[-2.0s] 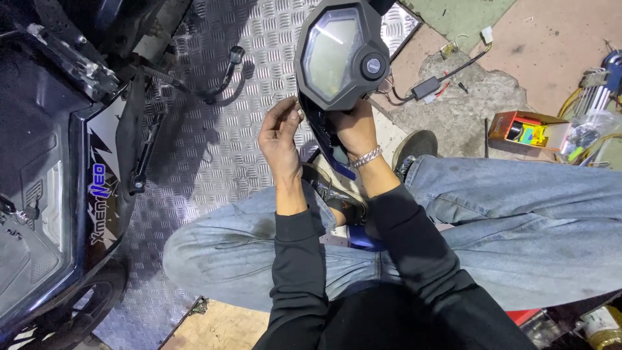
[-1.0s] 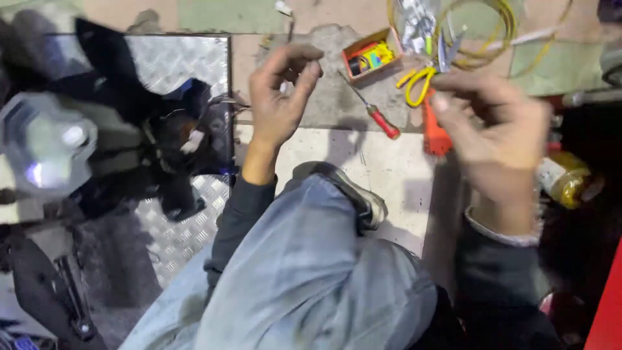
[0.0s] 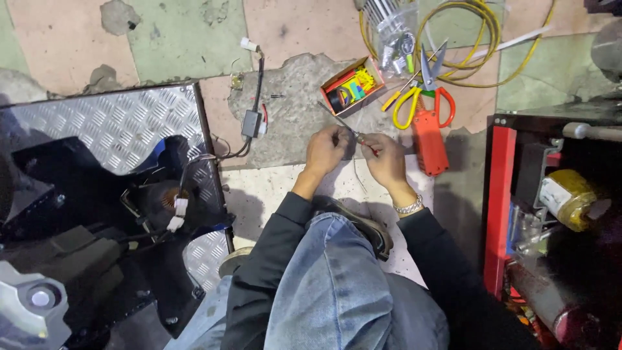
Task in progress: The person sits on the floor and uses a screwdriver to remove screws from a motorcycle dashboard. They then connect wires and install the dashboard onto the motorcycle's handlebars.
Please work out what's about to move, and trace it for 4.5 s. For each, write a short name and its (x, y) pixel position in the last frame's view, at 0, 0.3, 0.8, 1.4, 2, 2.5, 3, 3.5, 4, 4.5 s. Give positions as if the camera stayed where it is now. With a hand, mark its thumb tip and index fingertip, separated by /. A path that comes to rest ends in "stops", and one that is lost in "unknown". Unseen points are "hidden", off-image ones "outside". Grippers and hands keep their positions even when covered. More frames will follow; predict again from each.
red-handled screwdriver: (362, 140) (362, 140) (356, 136) (392, 144) (361, 149) (344, 151) stops
small orange cardboard box of parts: (352, 87) (350, 86) (264, 64) (275, 89) (308, 100) (311, 105) (304, 104) stops
clear plastic bag of hardware: (397, 49) (397, 49) (397, 49) (397, 49) (397, 49) (438, 26) (453, 32) (420, 47) stops
hex key set in blue holder: (380, 12) (380, 12) (380, 12) (380, 12) (380, 12) (380, 12) (380, 12) (378, 3) (388, 10) (346, 31)
left hand: (345, 139)/(346, 136) (351, 123)/(345, 103) (273, 91)/(267, 89) (274, 110)/(276, 109) (323, 127)/(306, 112) (308, 132)/(301, 120) (305, 133)/(302, 123) (305, 142)/(303, 135) (299, 140)/(299, 132) (301, 144)/(303, 138)
right hand: (362, 146)/(365, 138) (369, 145)/(372, 137) (371, 136)/(373, 127) (377, 152)/(388, 147) (360, 150)/(374, 134) (415, 56)/(439, 29) (443, 65)/(472, 35) (399, 34)/(402, 24) (424, 31)/(426, 24) (404, 46)/(407, 27)

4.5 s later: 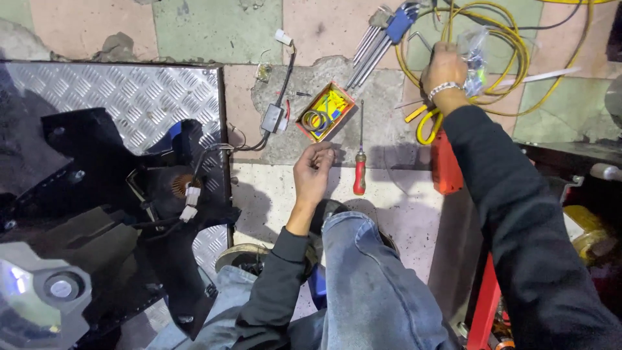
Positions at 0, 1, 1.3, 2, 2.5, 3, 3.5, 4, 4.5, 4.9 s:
motorcycle dashboard with black and blue fairing: (83, 261) (83, 261) (112, 210) (137, 187) (119, 208) (115, 209) (116, 210) (114, 209) (120, 198) (122, 203)
long silver L-shaped hex key: (424, 43) outside outside (98, 323) (100, 314) (105, 315) (108, 311) (113, 303) (117, 297) (115, 296)
left hand: (330, 152)/(331, 146) outside outside (87, 343)/(97, 343) (90, 334)/(84, 322) (100, 325)/outside outside/(89, 344) outside/(102, 325) (96, 325)/(113, 333) (81, 335)/(114, 319)
right hand: (433, 67)/(440, 49) (222, 253)/(217, 240) (183, 232)/(180, 214) (183, 220)/(181, 223) (166, 240)/(152, 237) (160, 241)/(147, 238) (160, 239)/(148, 238) (156, 241)/(146, 241) (161, 231)/(151, 228) (159, 234)/(156, 231)

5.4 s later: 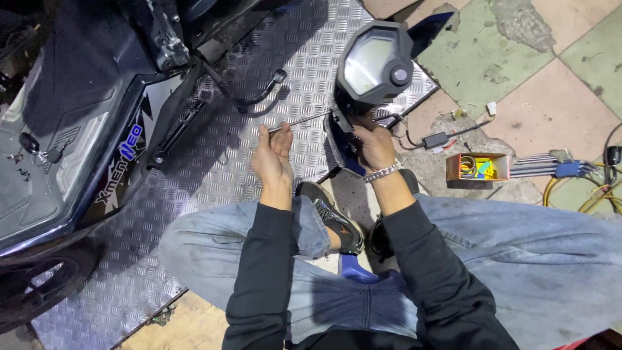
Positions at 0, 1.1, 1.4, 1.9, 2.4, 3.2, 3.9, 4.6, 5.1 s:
left hand: (261, 126)/(274, 132) (257, 132)/(263, 134) (263, 131)/(262, 129) (274, 132)/(278, 142) (279, 130)/(277, 123) (277, 132)/(280, 135) (265, 133)/(254, 126) (259, 159)/(260, 137) (257, 151)/(264, 137)

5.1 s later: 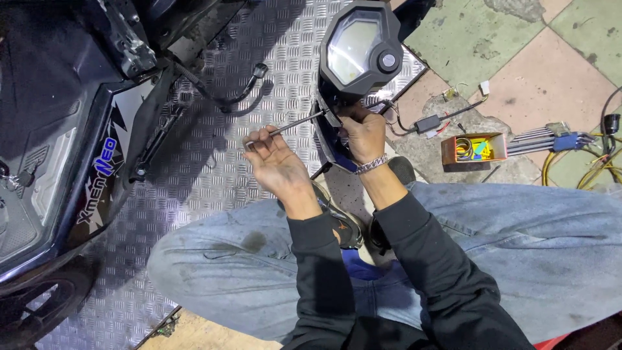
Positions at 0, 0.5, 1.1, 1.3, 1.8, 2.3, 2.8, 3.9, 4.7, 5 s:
motorcycle dashboard with black and blue fairing: (359, 63) (358, 62) (351, 59) (338, 47) (338, 47) (310, 72) (304, 42) (282, 69) (266, 72) (274, 67)
long silver L-shaped hex key: (285, 127) (286, 134) (280, 148) hidden hidden hidden hidden hidden (331, 137) (347, 123)
left hand: (241, 154)/(246, 139) (230, 149)/(251, 145) (324, 115)/(316, 103) (282, 78)/(266, 100) (299, 2)/(266, 13) (344, 146)/(338, 147) (292, 143)/(289, 142) (283, 120)/(292, 123) (306, 144)/(304, 134) (318, 125)/(308, 108)
right hand: (334, 115)/(335, 113) (338, 119)/(340, 116) (408, 9)/outside (423, 33)/(434, 21) (363, 140)/(375, 139) (370, 140)/(373, 124) (363, 114)/(364, 84) (342, 122)/(341, 101) (334, 169)/(334, 145) (359, 120)/(358, 91)

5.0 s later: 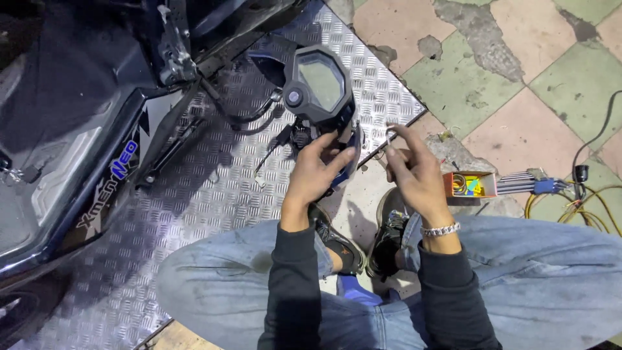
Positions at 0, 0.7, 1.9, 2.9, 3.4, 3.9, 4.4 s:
long silver L-shaped hex key: (376, 151) (401, 136) (404, 136) (389, 140) (397, 141) (390, 142) (385, 142)
left hand: (351, 151)/(338, 135) (351, 143)/(344, 142) (351, 138)/(347, 134) (351, 133)/(345, 127) (350, 134)/(344, 129) (347, 139)/(341, 132) (344, 135)/(338, 128)
right hand: (389, 149)/(389, 124) (430, 136)/(437, 133) (437, 134)/(443, 125) (442, 154)/(432, 139) (449, 136)/(426, 139) (439, 152)/(428, 141) (433, 163)/(426, 148)

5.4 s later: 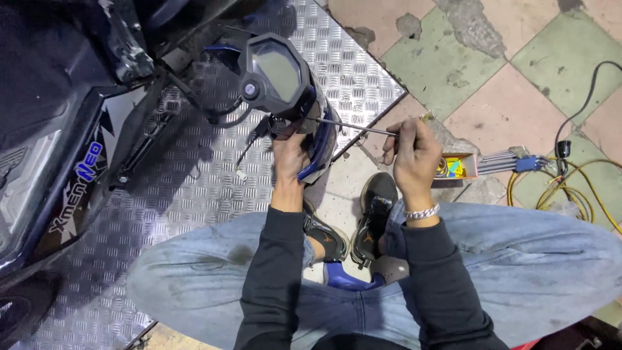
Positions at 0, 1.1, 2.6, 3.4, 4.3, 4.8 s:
left hand: (311, 122)/(308, 118) (316, 121)/(318, 119) (310, 112)/(310, 110) (272, 135)/(275, 133) (308, 118)/(312, 118) (313, 117)/(315, 117)
right hand: (410, 121)/(391, 130) (406, 119)/(393, 122) (409, 117)/(393, 114) (405, 126)/(394, 110) (396, 119)/(393, 116) (409, 119)/(393, 121)

